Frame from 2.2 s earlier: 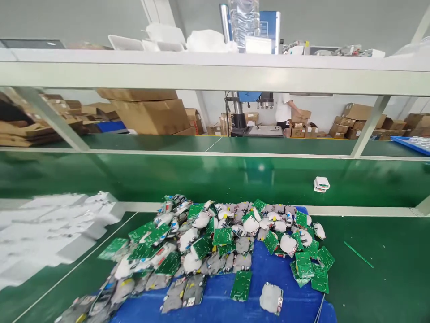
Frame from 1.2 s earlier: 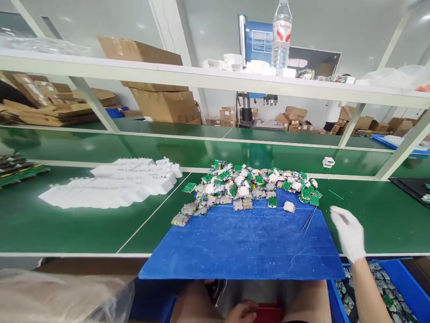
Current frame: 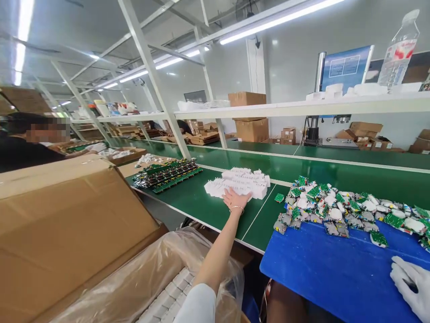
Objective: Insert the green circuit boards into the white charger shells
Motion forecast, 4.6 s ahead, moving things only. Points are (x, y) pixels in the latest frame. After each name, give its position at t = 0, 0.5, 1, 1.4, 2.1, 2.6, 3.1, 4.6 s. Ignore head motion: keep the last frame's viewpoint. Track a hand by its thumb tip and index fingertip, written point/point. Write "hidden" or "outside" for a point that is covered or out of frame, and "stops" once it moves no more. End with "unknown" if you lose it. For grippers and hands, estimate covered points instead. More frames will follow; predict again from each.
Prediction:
bunch of four white charger shells: (236, 190) (237, 192) (238, 195) (278, 230) (336, 271) (342, 280) (345, 283) (332, 261)
green circuit board with pale cover: (410, 285) (405, 278) (401, 273) (415, 280) (392, 284) (387, 283) (388, 285) (366, 264)
left hand: (251, 193)/(229, 188) (252, 194)/(232, 191) (253, 198)/(232, 188) (277, 217)/(290, 216) (334, 256)/(353, 253) (340, 264)/(356, 258) (339, 265)/(357, 259) (331, 247)/(344, 256)
right hand: (393, 272)/(389, 261) (392, 271)/(391, 262) (394, 270)/(395, 254) (400, 276)/(400, 265) (412, 295)/(398, 280) (408, 291)/(389, 280) (404, 289)/(388, 280) (373, 238)/(363, 236)

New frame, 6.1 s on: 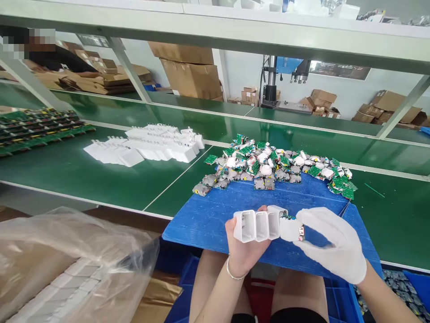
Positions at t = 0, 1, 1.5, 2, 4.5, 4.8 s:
green circuit board with pale cover: (284, 214) hidden hidden (280, 222) (281, 231) (284, 231)
green circuit board with pale cover: (291, 230) (274, 231) (269, 225) (270, 225) (270, 237) (272, 237)
green circuit board with pale cover: hidden hidden hidden (344, 186) (353, 195) (356, 199)
left hand: (239, 215)/(261, 210) (238, 218)/(264, 212) (238, 210)/(255, 210) (231, 212)/(252, 213) (240, 217)/(257, 218) (236, 218)/(250, 220)
right hand: (301, 232)/(296, 220) (278, 243)/(267, 229) (266, 221)/(263, 206) (335, 189)/(342, 181) (350, 196)/(350, 191) (367, 200)/(365, 196)

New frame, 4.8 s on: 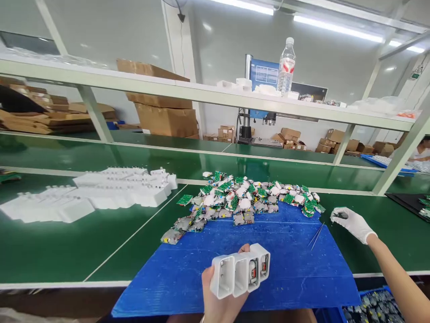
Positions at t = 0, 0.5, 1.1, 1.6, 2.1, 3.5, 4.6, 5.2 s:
green circuit board with pale cover: (265, 264) (261, 265) (265, 265) (264, 264) (265, 262) hidden hidden (259, 256)
green circuit board with pale cover: (253, 271) (248, 271) (253, 272) (253, 270) (254, 270) hidden hidden (247, 263)
green circuit board with pale cover: (327, 220) (339, 222) (306, 239) (297, 238) (287, 237) (252, 277) (249, 270) (234, 269)
left hand: (216, 261)/(231, 260) (214, 256)/(232, 249) (216, 256)/(233, 255) (218, 259)/(235, 256) (218, 259)/(234, 262) (219, 270)/(246, 253) (219, 260)/(243, 248) (215, 258)/(229, 259)
right hand: (334, 219)/(332, 216) (348, 232)/(349, 222) (306, 239)/(304, 238) (274, 240)/(270, 232) (278, 244)/(280, 221) (260, 285)/(253, 274) (242, 266)/(235, 253) (290, 210)/(290, 205)

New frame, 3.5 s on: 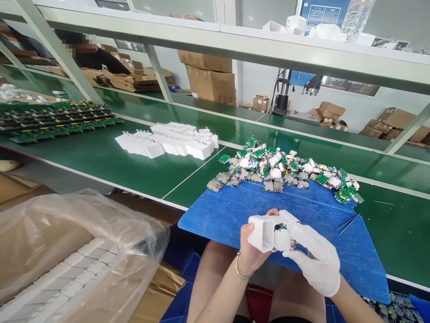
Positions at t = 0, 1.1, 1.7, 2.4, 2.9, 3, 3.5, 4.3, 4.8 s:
green circuit board with pale cover: (284, 239) (279, 231) (265, 226) (268, 225) stops
green circuit board with pale cover: hidden hidden (343, 183) (379, 198) (370, 205) (370, 205) (370, 205) (328, 216) (314, 220)
left hand: (253, 222)/(276, 215) (253, 214)/(274, 211) (249, 211)/(260, 216) (248, 212)/(260, 216) (247, 211)/(259, 218) (248, 211)/(259, 218) (250, 210)/(261, 216) stops
right hand: (291, 248)/(285, 236) (274, 226)/(266, 212) (325, 189)/(324, 185) (378, 199)/(375, 202) (390, 209)/(388, 204) (372, 214)/(371, 200) (386, 205)/(387, 198) (330, 223)/(329, 205) (313, 227)/(313, 215)

